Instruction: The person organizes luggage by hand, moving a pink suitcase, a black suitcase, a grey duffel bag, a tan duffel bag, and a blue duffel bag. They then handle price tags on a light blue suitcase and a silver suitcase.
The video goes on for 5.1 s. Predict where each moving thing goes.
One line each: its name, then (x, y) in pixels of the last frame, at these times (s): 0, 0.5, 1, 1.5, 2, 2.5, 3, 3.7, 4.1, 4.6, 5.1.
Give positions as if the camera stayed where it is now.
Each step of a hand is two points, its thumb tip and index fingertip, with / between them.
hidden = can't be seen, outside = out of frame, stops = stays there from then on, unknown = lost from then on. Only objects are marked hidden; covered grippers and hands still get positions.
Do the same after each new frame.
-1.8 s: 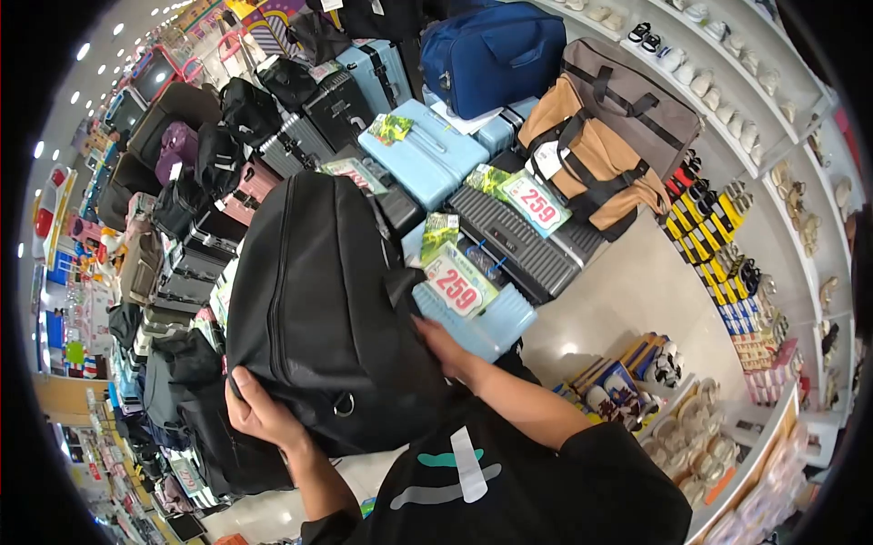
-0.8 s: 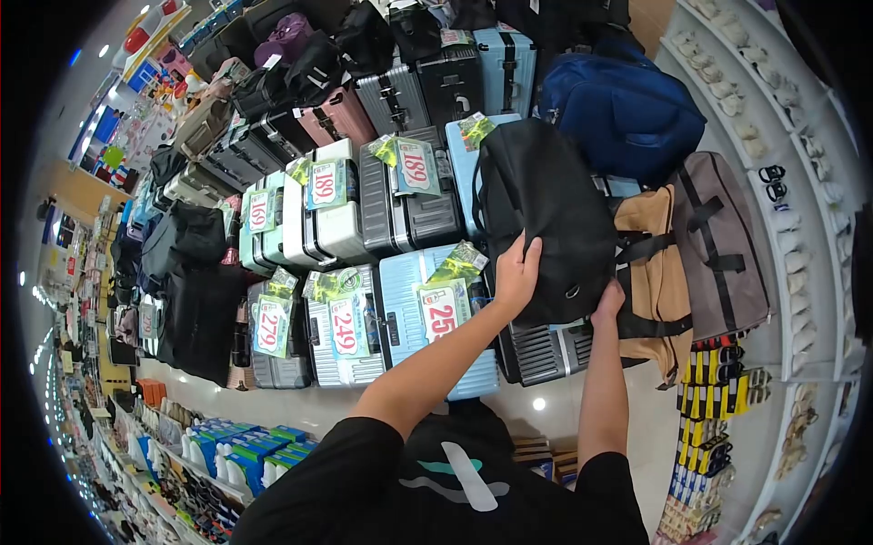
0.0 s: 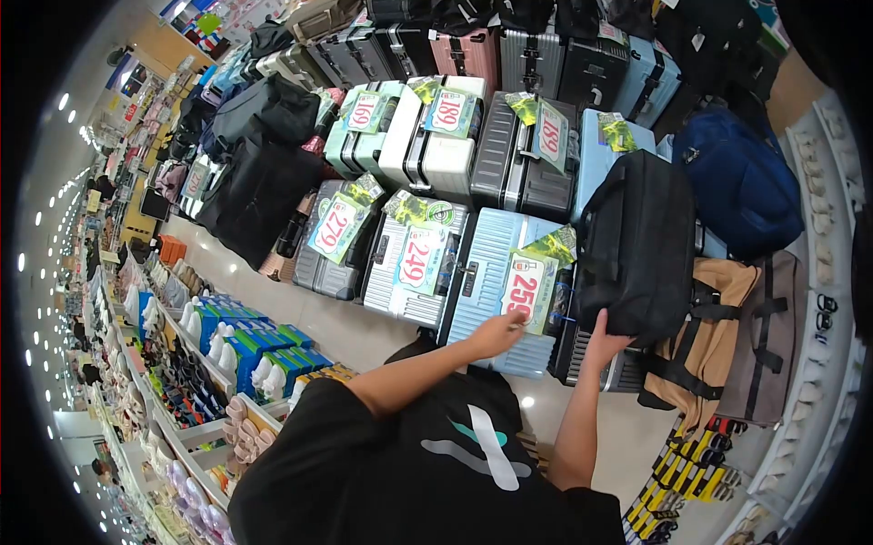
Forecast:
large black duffel bag with wide straps: (259, 195) (259, 195) (259, 191) (265, 196) (265, 198) (265, 199) (253, 199) (214, 196) (234, 206) (226, 203) (226, 203)
left hand: (520, 331)/(522, 321) (355, 302)/(355, 300) (232, 209)/(213, 197) (220, 198)/(207, 198) (223, 207)/(212, 210) (211, 195)/(212, 199) (196, 197)/(199, 203) (169, 211)/(173, 214) (186, 218)/(188, 221) (219, 225)/(222, 218) (277, 307)/(279, 309)
right hand: (603, 310)/(639, 324) (584, 323)/(598, 329) (435, 322)/(443, 320) (432, 362)/(438, 360) (343, 273)/(347, 271) (225, 209)/(240, 219) (221, 206)/(224, 218) (194, 200)/(201, 206) (226, 239)/(231, 241) (335, 335)/(339, 338) (470, 329)/(484, 327)

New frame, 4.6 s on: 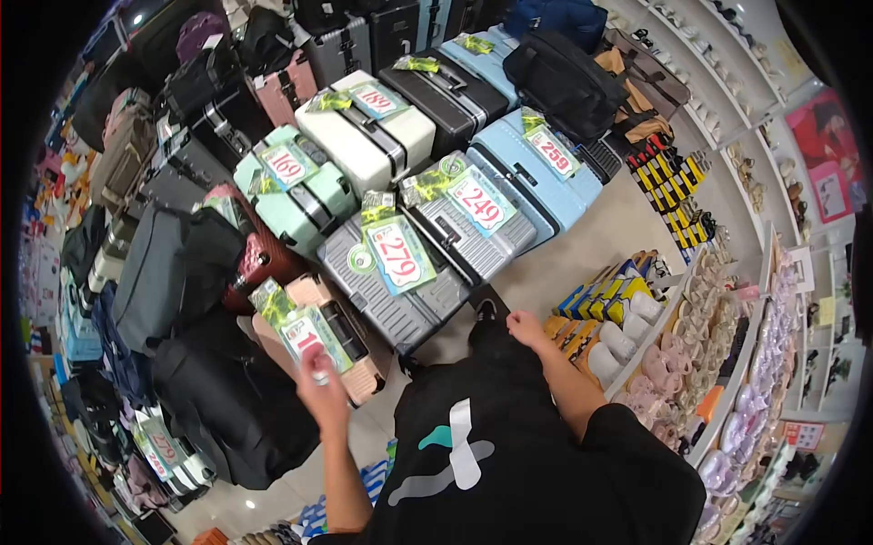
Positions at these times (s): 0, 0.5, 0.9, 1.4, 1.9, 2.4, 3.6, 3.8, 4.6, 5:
light blue ribbed suitcase with 259 price tag: (535, 173) (535, 173) (535, 173) (535, 173) (536, 170) (532, 174) (558, 148) (560, 147) (605, 148) (613, 167)
left hand: (323, 364)/(312, 354) (435, 383)/(434, 385) (472, 333)/(470, 335) (460, 334)/(461, 337) (545, 301)/(542, 305) (551, 289)/(549, 295) (614, 121)/(600, 114) (617, 120)/(604, 110) (639, 110)/(630, 99) (645, 130)/(637, 123)
right hand: (507, 317)/(508, 319) (565, 191)/(568, 182) (567, 195)/(568, 181) (586, 178)/(584, 175) (570, 153)/(569, 148) (562, 147)/(559, 152) (599, 110)/(592, 114) (601, 110)/(594, 113) (621, 98)/(618, 102) (636, 113)/(628, 117)

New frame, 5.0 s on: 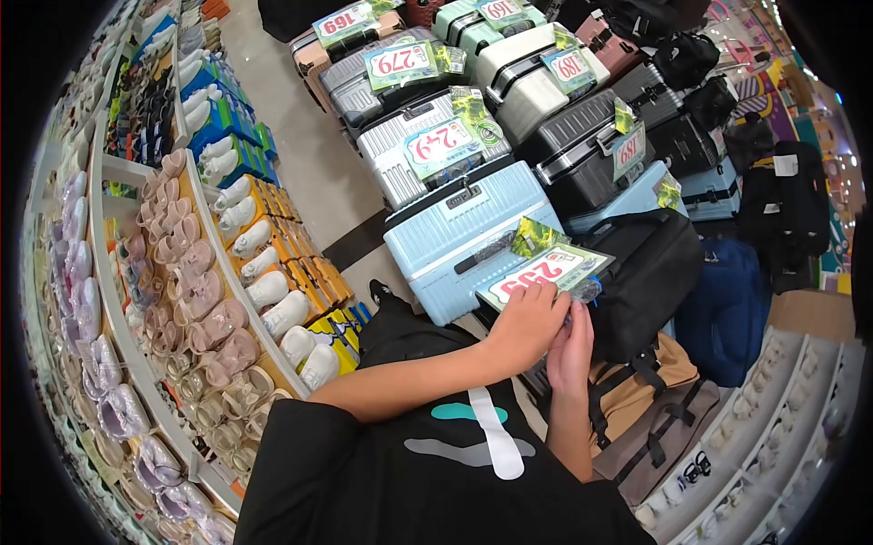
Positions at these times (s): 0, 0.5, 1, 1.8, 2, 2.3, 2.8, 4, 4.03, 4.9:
light blue ribbed suitcase with 259 price tag: (471, 238) (450, 243) (434, 253) (440, 272) (443, 273) (433, 286) (421, 296) (422, 356) (422, 357) (418, 327)
left hand: (550, 324)/(560, 298) (543, 345)/(547, 321) (503, 350)/(514, 326) (456, 362)/(468, 334) (419, 371)/(434, 343) (370, 378)/(380, 351) (348, 383)/(330, 350) (334, 399)/(287, 399) (332, 400)/(286, 400) (314, 399)/(273, 386)
right hand: (580, 303)/(570, 291) (567, 323)/(560, 313) (546, 329)/(553, 324) (494, 359)/(495, 324) (465, 377)/(462, 345) (422, 394)/(422, 367) (400, 400)/(401, 378) (417, 464)/(399, 451) (427, 470)/(409, 460) (533, 362)/(531, 339)

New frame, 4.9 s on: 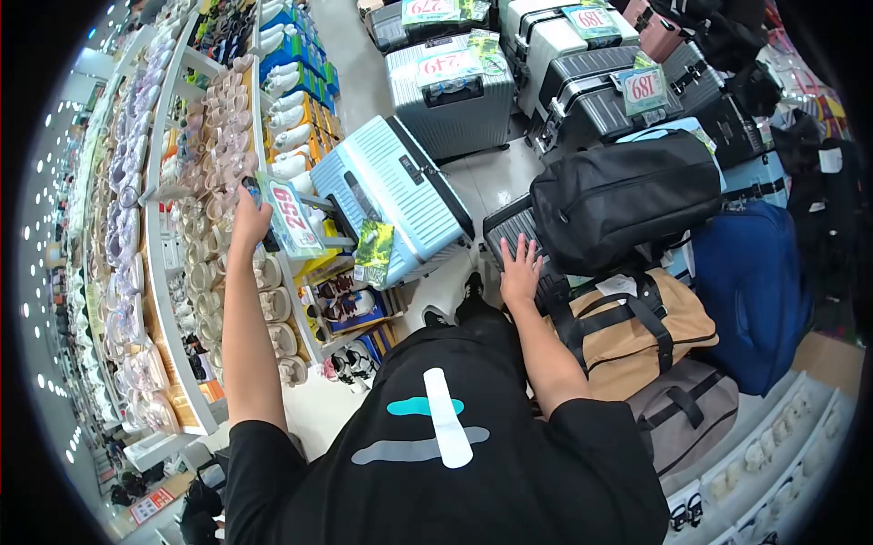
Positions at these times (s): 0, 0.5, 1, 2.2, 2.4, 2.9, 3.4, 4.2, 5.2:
light blue ribbed suitcase with 259 price tag: (391, 199) (400, 234) (432, 268) (393, 390) (392, 429) (387, 412) (335, 360) (370, 221) (388, 152)
left hand: (264, 203)/(240, 185) (267, 230)/(242, 208) (278, 281)/(253, 257) (317, 382)/(290, 362) (327, 410)/(295, 392) (320, 397)/(291, 376) (288, 329)/(263, 307) (272, 211)/(249, 203) (294, 167)/(276, 166)
right hand: (506, 272)/(505, 239) (506, 267)/(512, 242) (437, 357)/(440, 341) (392, 452)/(391, 436) (359, 464)/(362, 447) (348, 446)/(349, 430) (310, 383)/(313, 370) (295, 265)/(302, 253) (352, 204)/(351, 186)

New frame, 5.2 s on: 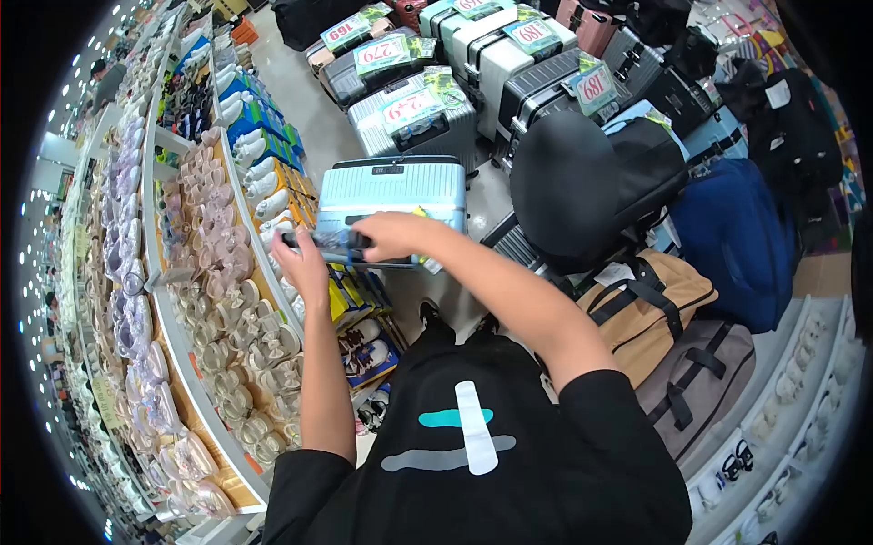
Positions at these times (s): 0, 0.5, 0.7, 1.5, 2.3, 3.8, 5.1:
black zippered duffel bag with metal ring: (607, 181) (607, 181) (607, 181) (607, 181) (607, 181) (616, 175) (585, 227)
light blue ribbed suitcase with 259 price tag: (391, 202) (359, 194) (371, 193) (474, 202) (465, 187) (453, 113) (503, 133)
left hand: (302, 230)/(281, 233) (348, 219)/(350, 206) (376, 220)/(371, 212) (440, 198)/(436, 182) (469, 181)/(458, 159) (538, 149)/(536, 120) (543, 155)/(545, 124)
right hand: (370, 256)/(363, 240) (428, 220)/(423, 193) (451, 217)/(454, 177) (526, 298)/(538, 271) (524, 308)/(536, 277) (583, 160)/(618, 157) (599, 267)/(600, 283)

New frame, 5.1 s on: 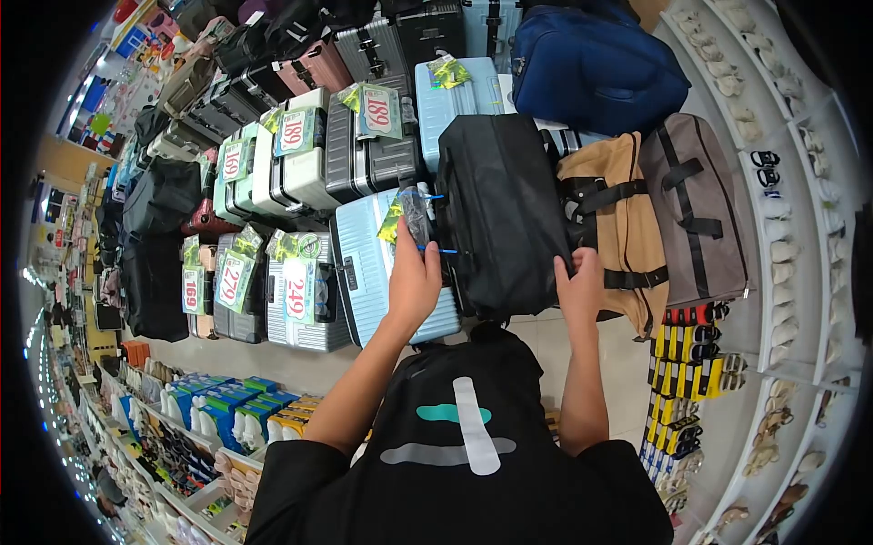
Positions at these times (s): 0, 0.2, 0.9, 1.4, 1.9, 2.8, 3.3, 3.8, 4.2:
light blue ribbed suitcase with 259 price tag: (389, 268) (387, 269) (349, 280) (351, 281) (366, 277) (389, 278) (366, 281) (377, 276) (367, 278)
left hand: (432, 245)/(400, 219) (437, 250)/(403, 221) (431, 278)/(391, 243) (405, 269)/(408, 257) (391, 281)/(396, 279) (370, 332)/(357, 332) (372, 337)/(347, 336) (360, 362)/(350, 357) (317, 357)/(319, 353)
right hand: (559, 254)/(572, 260) (484, 245)/(489, 238) (416, 247)/(416, 246) (414, 234)/(410, 242) (426, 243)/(423, 252) (444, 257)/(450, 258) (420, 328)/(406, 305) (432, 347)/(417, 320) (414, 339)/(409, 319)

